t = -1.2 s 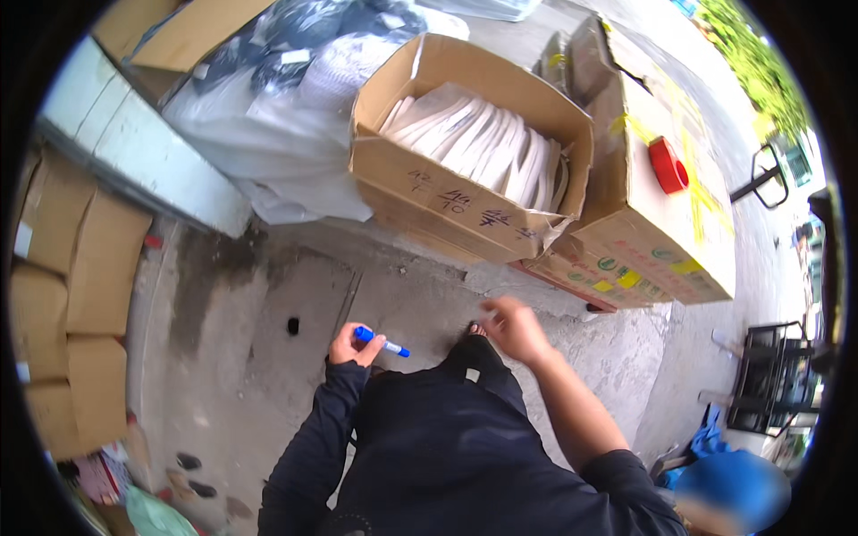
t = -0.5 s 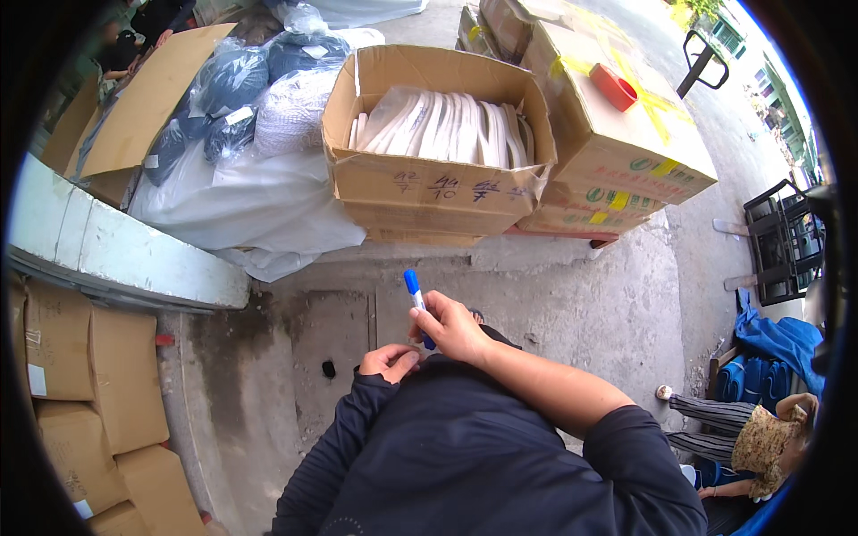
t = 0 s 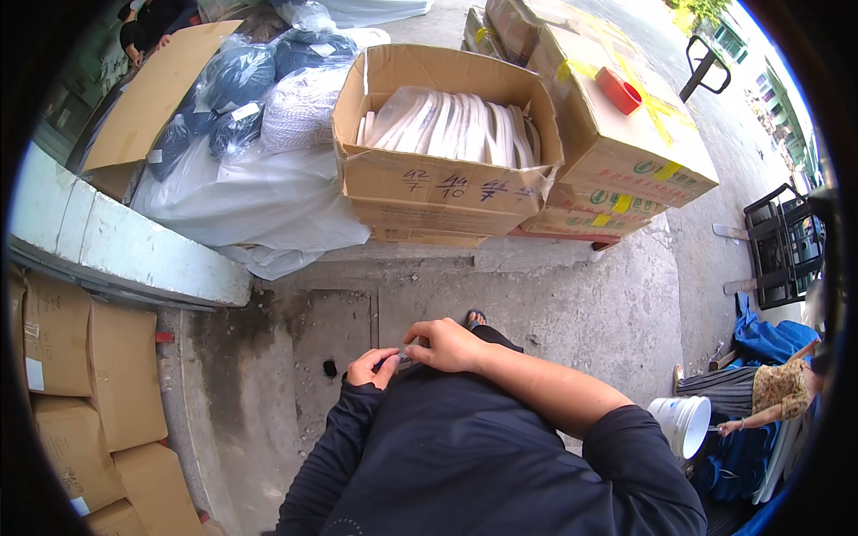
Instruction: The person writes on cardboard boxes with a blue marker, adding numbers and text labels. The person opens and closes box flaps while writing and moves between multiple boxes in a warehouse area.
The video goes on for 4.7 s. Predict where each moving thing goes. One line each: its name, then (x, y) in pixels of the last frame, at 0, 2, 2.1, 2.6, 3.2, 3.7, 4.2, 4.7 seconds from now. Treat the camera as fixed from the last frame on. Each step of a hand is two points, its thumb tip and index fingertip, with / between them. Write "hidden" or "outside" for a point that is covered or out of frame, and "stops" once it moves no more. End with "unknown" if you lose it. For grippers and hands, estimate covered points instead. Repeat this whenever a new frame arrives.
blue and white marker: (404, 356) (386, 377) (388, 380) (390, 373) (379, 365) (387, 381) (375, 381) (376, 389)
blue marker cap: hidden hidden hidden (383, 386) (384, 386) (379, 391) (365, 399) (361, 395)
left hand: (395, 360)/(394, 352) (406, 374)/(395, 373) (402, 375)/(393, 377) (402, 379)/(390, 378) (397, 387)/(387, 375) (383, 391)/(379, 375) (382, 391)/(371, 385) (379, 386)/(366, 391)
right hand: (410, 352)/(411, 345) (376, 366)/(398, 363) (377, 366)/(398, 364) (379, 365)/(394, 353) (371, 380)/(382, 369) (395, 387)/(392, 375) (360, 397)/(357, 381) (365, 408)/(360, 393)

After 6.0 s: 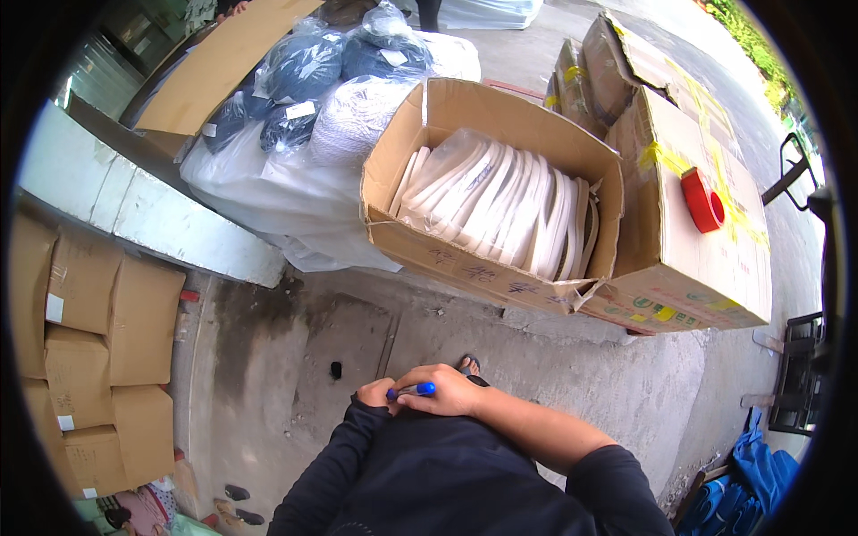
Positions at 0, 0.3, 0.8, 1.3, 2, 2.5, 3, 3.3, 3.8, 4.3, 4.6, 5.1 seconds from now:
blue and white marker: (410, 390) (459, 367) (433, 341) (315, 344) (298, 364) (295, 352) (521, 298) (571, 172) (544, 175) (533, 191) (535, 194) (521, 123)
blue marker cap: (393, 394) (444, 378) (426, 376) (297, 340) (289, 354) (267, 346) (357, 178) (432, 102) (413, 129) (411, 129) (414, 133) (415, 140)
open cardboard box of white soles: (491, 198) (491, 198) (491, 198) (491, 198) (491, 198) (491, 198) (491, 198) (497, 220) (489, 234) (489, 237) (487, 239) (488, 231)
left hand: (403, 395)/(393, 389) (426, 387)/(413, 350) (405, 377)/(395, 319) (306, 354)/(304, 340) (293, 363)/(298, 353) (276, 365)/(283, 362) (372, 183)/(379, 159) (438, 102)/(447, 92) (420, 131)/(431, 124) (415, 132)/(428, 126) (416, 134)/(428, 129) (421, 142)/(429, 137)
right hand: (404, 403)/(398, 391) (445, 374)/(453, 374) (411, 341)/(426, 355) (299, 348)/(313, 337) (290, 370)/(298, 362) (261, 340)/(268, 341) (516, 275)/(531, 261) (553, 169)/(565, 150) (533, 180)/(533, 160) (522, 196)/(524, 177) (522, 198)/(525, 180) (505, 120)/(508, 129)

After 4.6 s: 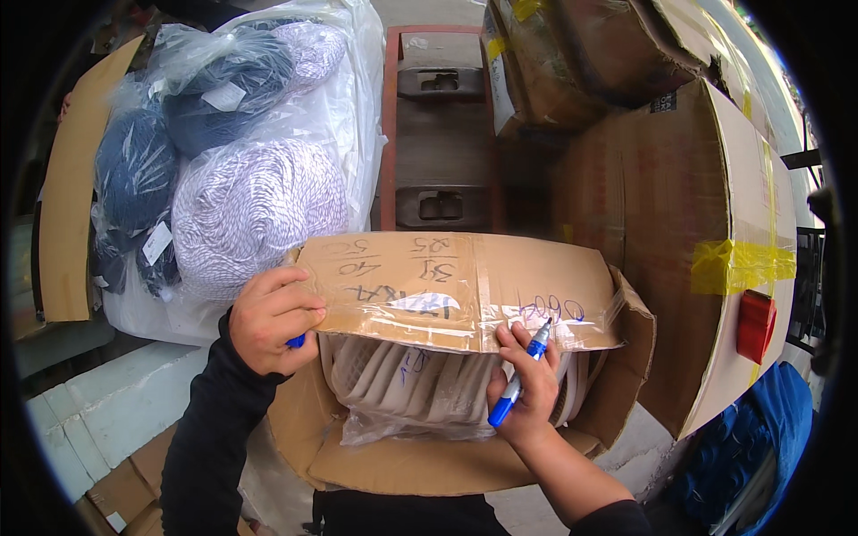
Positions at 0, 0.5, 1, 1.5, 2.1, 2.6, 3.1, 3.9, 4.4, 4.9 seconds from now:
blue and white marker: (521, 374) (481, 221) (458, 255) (372, 228) (548, 176) (667, 267) (655, 262) (565, 255) (421, 251) (447, 212)
blue marker cap: (295, 342) (304, 341) (305, 337) (312, 337) (297, 336) (300, 342) (298, 341) (309, 343) stops
left hand: (299, 331)/(313, 316) (314, 334)/(322, 323) (316, 330)/(324, 320) (320, 330)/(324, 317) (308, 329)/(316, 316) (308, 339)/(317, 325) (306, 337)/(317, 323) (315, 338)/(322, 327) stops
right hand: (502, 371)/(504, 352) (449, 236)/(456, 228) (437, 272)/(445, 276) (356, 243)/(374, 249) (520, 177)/(510, 162) (648, 258)/(640, 255) (637, 253)/(628, 251) (534, 263)/(531, 264) (394, 281)/(401, 267) (441, 234)/(451, 228)

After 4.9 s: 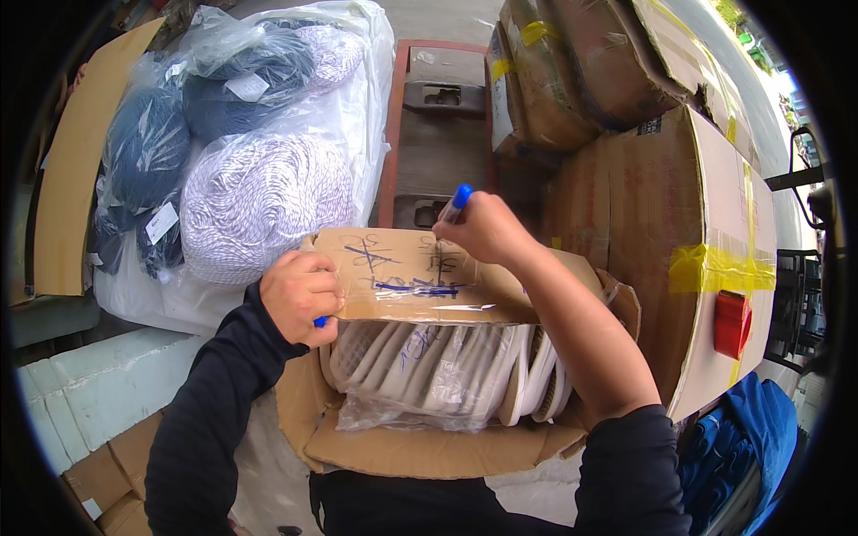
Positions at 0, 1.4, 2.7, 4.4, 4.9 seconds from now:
blue and white marker: (452, 212) (642, 285) outside (363, 454) (356, 442)
blue marker cap: (320, 322) (309, 319) (335, 424) (317, 450) (319, 449)
open cardboard box of white soles: (453, 351) (472, 355) (406, 431) (380, 462) (385, 457)
left hand: (327, 317)/(333, 306) (315, 318)/(327, 304) (357, 447)/(345, 414) (351, 467)/(328, 442) (353, 467)/(332, 436)
right hand: (445, 231)/(454, 227) (624, 272)/(624, 257) outside (346, 443)/(354, 451) (340, 431)/(345, 440)

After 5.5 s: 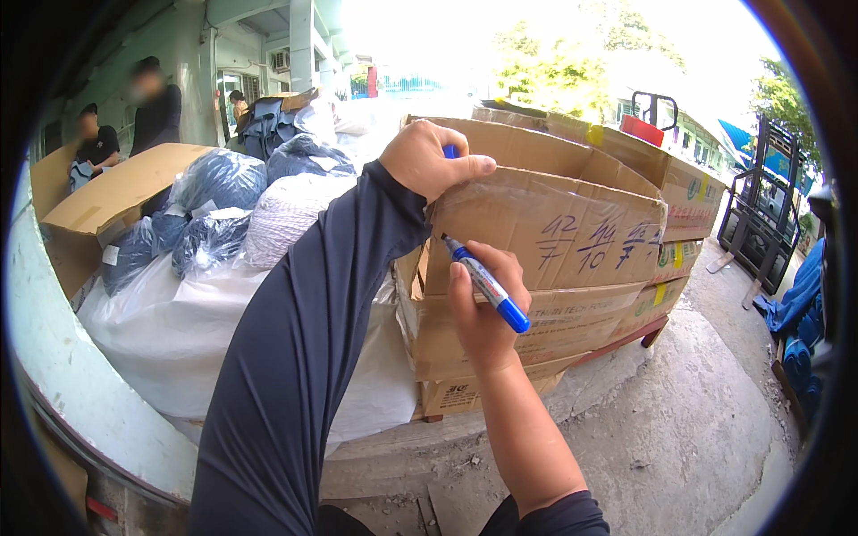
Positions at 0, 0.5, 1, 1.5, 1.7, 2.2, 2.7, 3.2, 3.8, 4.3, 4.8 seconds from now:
blue and white marker: (485, 281) (486, 271) (486, 268) (497, 273) (499, 279) (517, 269) (528, 273) (564, 262) (537, 321) (481, 463) (499, 468)
open cardboard box of white soles: (531, 244) (529, 248) (530, 247) (531, 247) (531, 248) (533, 248) (535, 249) (537, 251) (540, 252) (538, 264) (528, 281)
left hand: (499, 168)/(461, 176) (498, 166)/(458, 176) (495, 165)/(459, 175) (494, 165)/(460, 177) (493, 166)/(460, 176) (493, 166)/(460, 178) (492, 165)/(459, 177) (492, 167)/(461, 177) (486, 165)/(455, 177) (482, 158)/(445, 169) (457, 128)/(432, 137)
right hand: (455, 267)/(471, 248) (452, 256)/(470, 237) (452, 253)/(468, 235) (465, 255)/(478, 242) (468, 261)/(481, 248) (489, 251)/(504, 238) (500, 256)/(513, 245) (536, 243)/(547, 235) (507, 305)/(518, 297) (469, 460)/(466, 445) (492, 471)/(493, 459)

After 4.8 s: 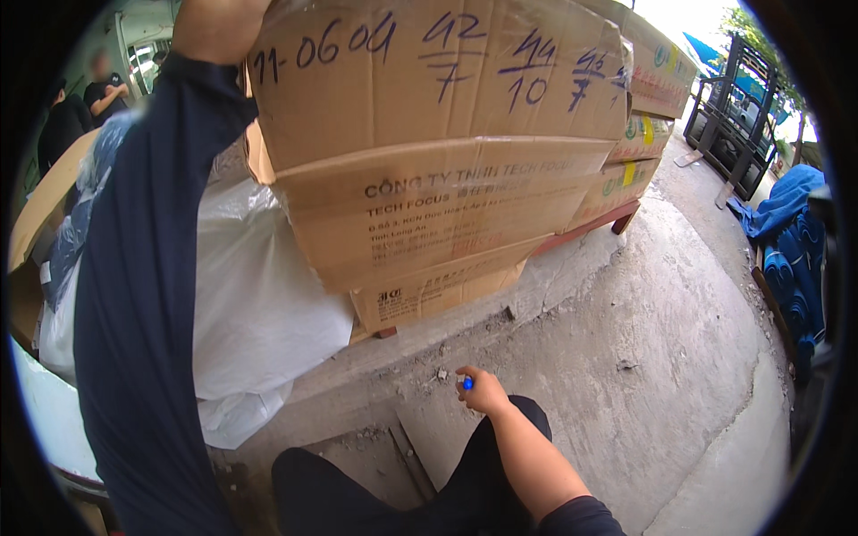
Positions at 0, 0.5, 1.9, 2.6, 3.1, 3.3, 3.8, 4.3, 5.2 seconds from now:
blue and white marker: (468, 383) (479, 384) (592, 217) (562, 204) (550, 201) (551, 198) (559, 198) (573, 195) (581, 193)
open cardboard box of white soles: (440, 134) (432, 142) (452, 120) stops
right hand: (460, 388)/(459, 373) (464, 389)/(464, 378) (567, 204)/(579, 182) (538, 192)/(550, 171) (529, 189)/(537, 169) (528, 190)/(535, 172) (540, 188)/(547, 172) (548, 185)/(558, 170) (557, 183)/(563, 169)

